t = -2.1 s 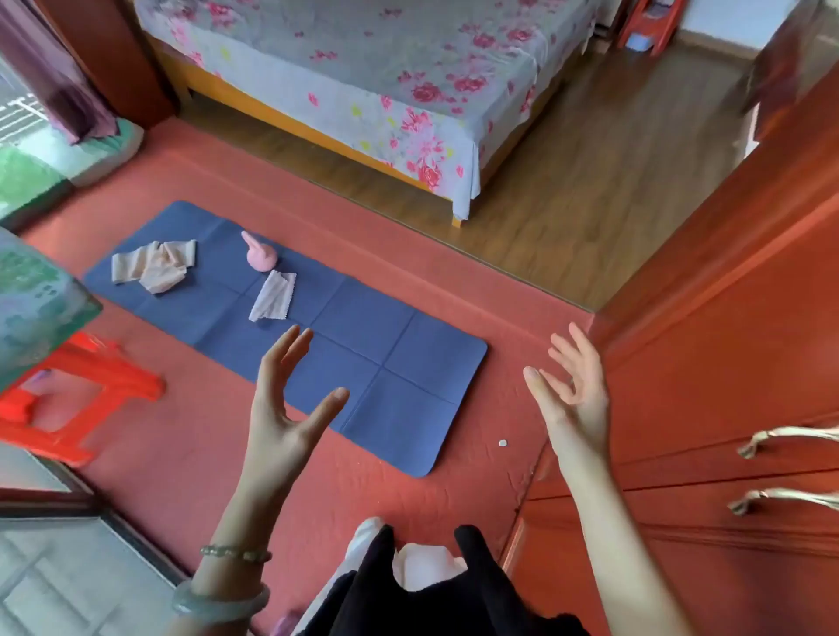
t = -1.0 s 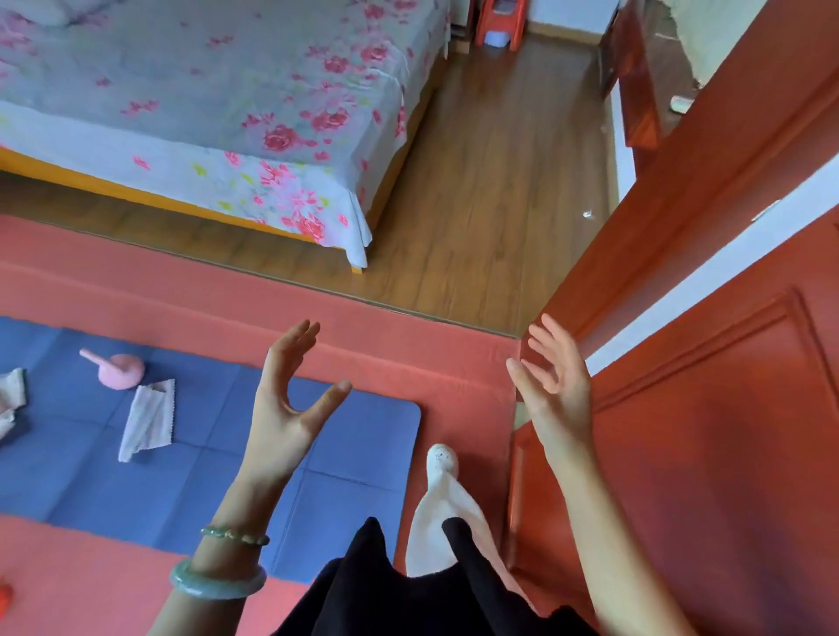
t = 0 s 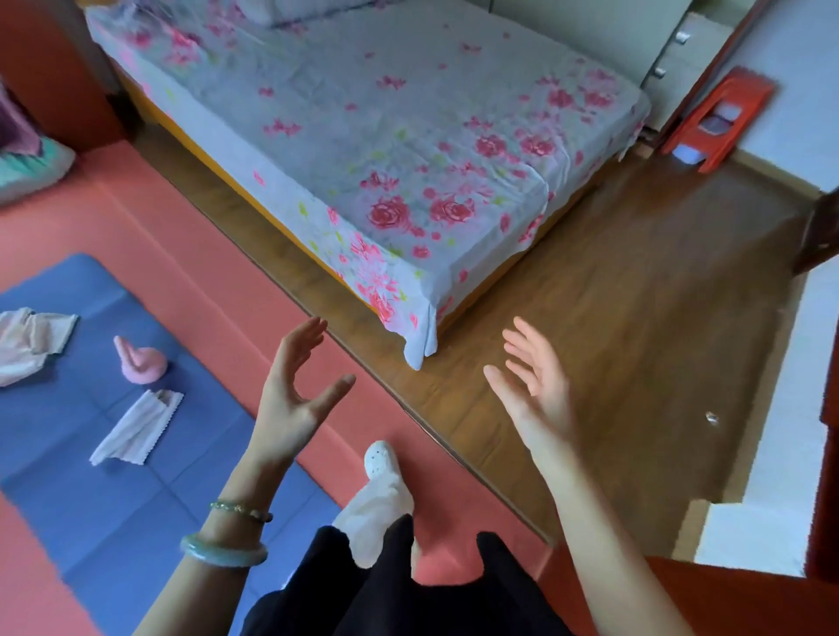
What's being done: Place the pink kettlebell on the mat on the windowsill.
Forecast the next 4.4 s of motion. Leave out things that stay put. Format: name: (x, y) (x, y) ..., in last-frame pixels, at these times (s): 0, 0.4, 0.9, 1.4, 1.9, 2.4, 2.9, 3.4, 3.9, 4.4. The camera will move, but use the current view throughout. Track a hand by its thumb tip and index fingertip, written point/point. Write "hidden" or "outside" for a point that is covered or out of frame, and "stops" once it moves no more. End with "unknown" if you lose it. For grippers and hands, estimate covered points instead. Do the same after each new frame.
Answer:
left hand: (356, 375)/(327, 319) (293, 210)/(257, 181) (211, 126)/(168, 118) (138, 69)/(86, 63) outside outside outside outside (12, 280)/outside (122, 352)/(97, 369)
right hand: (484, 369)/(508, 320) (396, 190)/(405, 149) (296, 94)/(294, 62) (192, 11)/outside outside outside outside outside outside (102, 341)/(81, 359)

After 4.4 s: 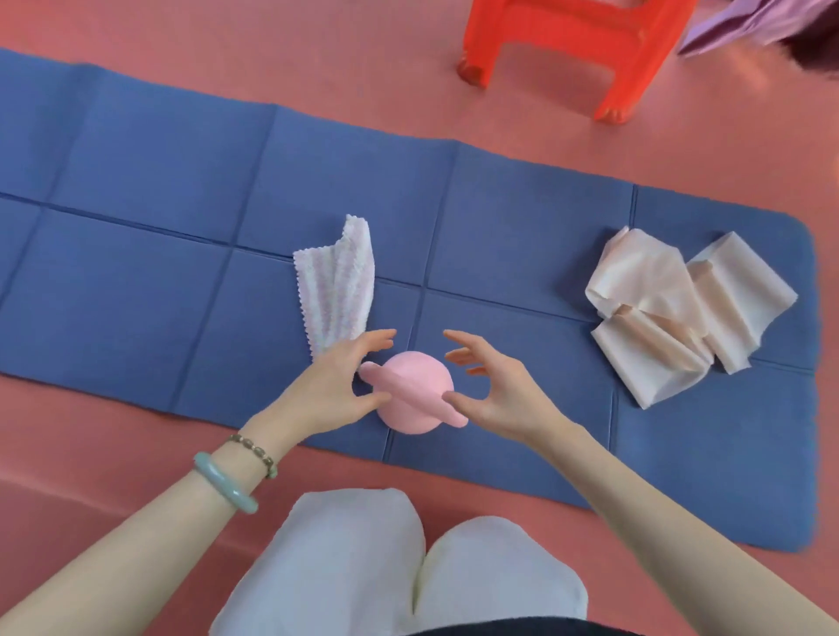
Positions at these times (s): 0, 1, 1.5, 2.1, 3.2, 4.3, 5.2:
pink kettlebell: (414, 392) (430, 386) hidden hidden hidden hidden outside
left hand: (389, 395)/(397, 331) (391, 388)/(407, 369) unknown
right hand: (445, 396)/(444, 332) (485, 420)/(470, 406) unknown

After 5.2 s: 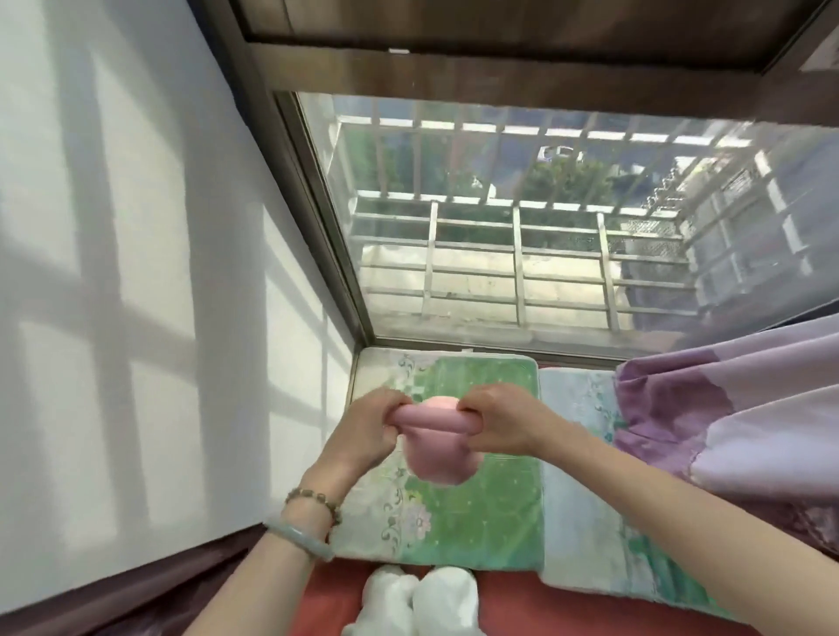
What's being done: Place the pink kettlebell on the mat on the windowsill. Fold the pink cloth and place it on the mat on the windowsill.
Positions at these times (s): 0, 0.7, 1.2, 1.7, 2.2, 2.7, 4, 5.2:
pink kettlebell: (440, 442) (409, 371) (407, 400) (406, 411) (404, 419) stops
left hand: (391, 425)/(411, 408) (381, 380)/(391, 368) (387, 451)/(390, 437) (375, 475)/(384, 446) (436, 437)/(437, 406) unknown
right hand: (466, 435)/(464, 421) (424, 378)/(420, 370) (429, 448)/(422, 443) (449, 478)/(427, 465) (506, 431)/(504, 391) unknown

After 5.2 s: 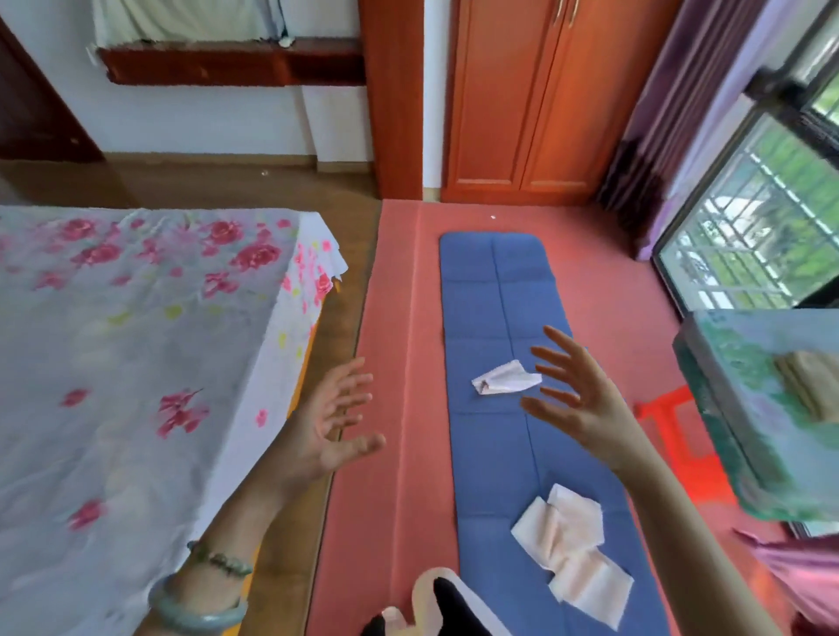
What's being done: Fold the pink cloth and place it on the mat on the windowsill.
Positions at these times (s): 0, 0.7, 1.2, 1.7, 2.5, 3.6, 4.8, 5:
long pale pink cloth: (572, 548) (572, 548) (572, 548) (572, 548) (572, 548) (620, 473) (787, 375) (764, 358)
left hand: (388, 440)/(366, 360) (527, 285)/(529, 251) (571, 295)/(602, 273) (577, 376)/(606, 365) (551, 494)/(565, 491) (608, 417)/(608, 417) outside outside
right hand: (522, 403)/(541, 331) (617, 320)/(664, 278) (648, 361)/(721, 340) (627, 428)/(679, 442) (569, 542)/(588, 546) (671, 514)/(673, 504) (719, 425)/(722, 428) (736, 420)/(737, 424)

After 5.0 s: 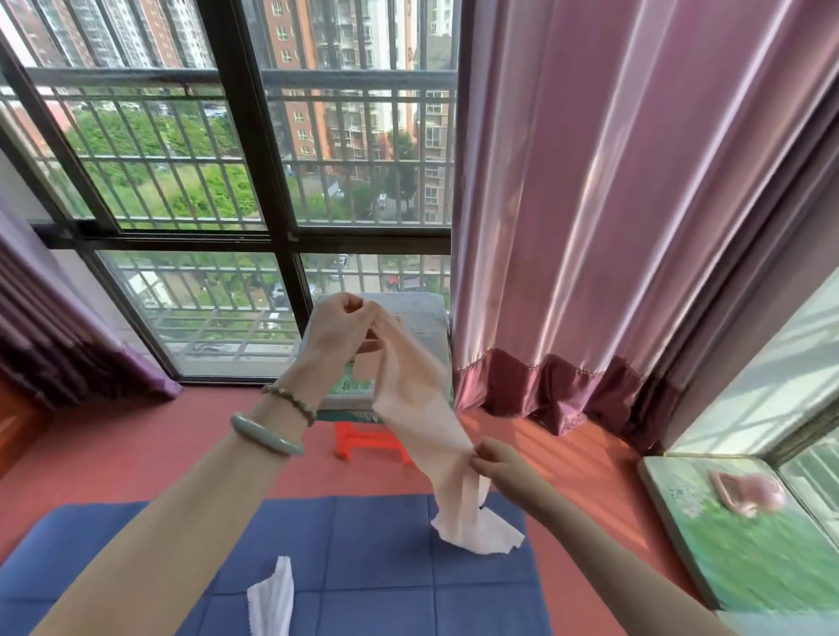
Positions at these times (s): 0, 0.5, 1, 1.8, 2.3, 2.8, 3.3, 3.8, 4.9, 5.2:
long pale pink cloth: (430, 426) (448, 473) (473, 489) (440, 498) (437, 508) (472, 503) (452, 576) (472, 563) (463, 499) (462, 531)
left hand: (375, 309)/(376, 312) (414, 388)/(412, 417) (429, 453)/(430, 453) (425, 369)/(416, 368) (412, 480)/(398, 404) (449, 568)/(454, 536) (462, 531)/(467, 498) (412, 487)/(403, 489) (441, 514)/(440, 484) (450, 470)/(452, 447)
right hand: (469, 462)/(477, 466) (471, 351)/(465, 364) (488, 354)/(487, 357) (452, 433)/(453, 403) (454, 367)/(441, 389) (517, 326)/(508, 338) (494, 478)/(485, 521) (495, 500)/(492, 461) (500, 367)/(501, 378) (494, 488)/(488, 464)

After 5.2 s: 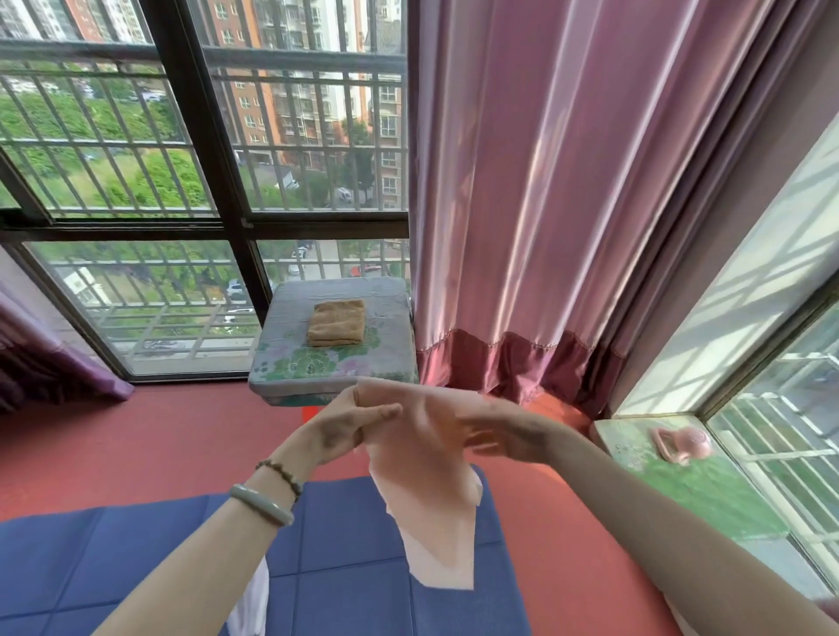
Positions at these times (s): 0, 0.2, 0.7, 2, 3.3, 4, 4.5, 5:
long pale pink cloth: (425, 472) (417, 479) (410, 467) (397, 487) (386, 517) (427, 459) (525, 469) (745, 515)
left hand: (411, 416)/(413, 401) (386, 455)/(408, 413) (387, 420)/(361, 387) (390, 483)/(403, 430) (390, 433)/(368, 423) (381, 446)/(428, 492) (514, 416)/(540, 440) (709, 451)/(724, 484)
right hand: (451, 430)/(447, 415) (447, 464)/(444, 426) (430, 438)/(432, 404) (450, 472)/(444, 452) (390, 465)/(388, 441) (425, 404)/(432, 422) (548, 443)/(561, 446) (775, 508)/(775, 491)

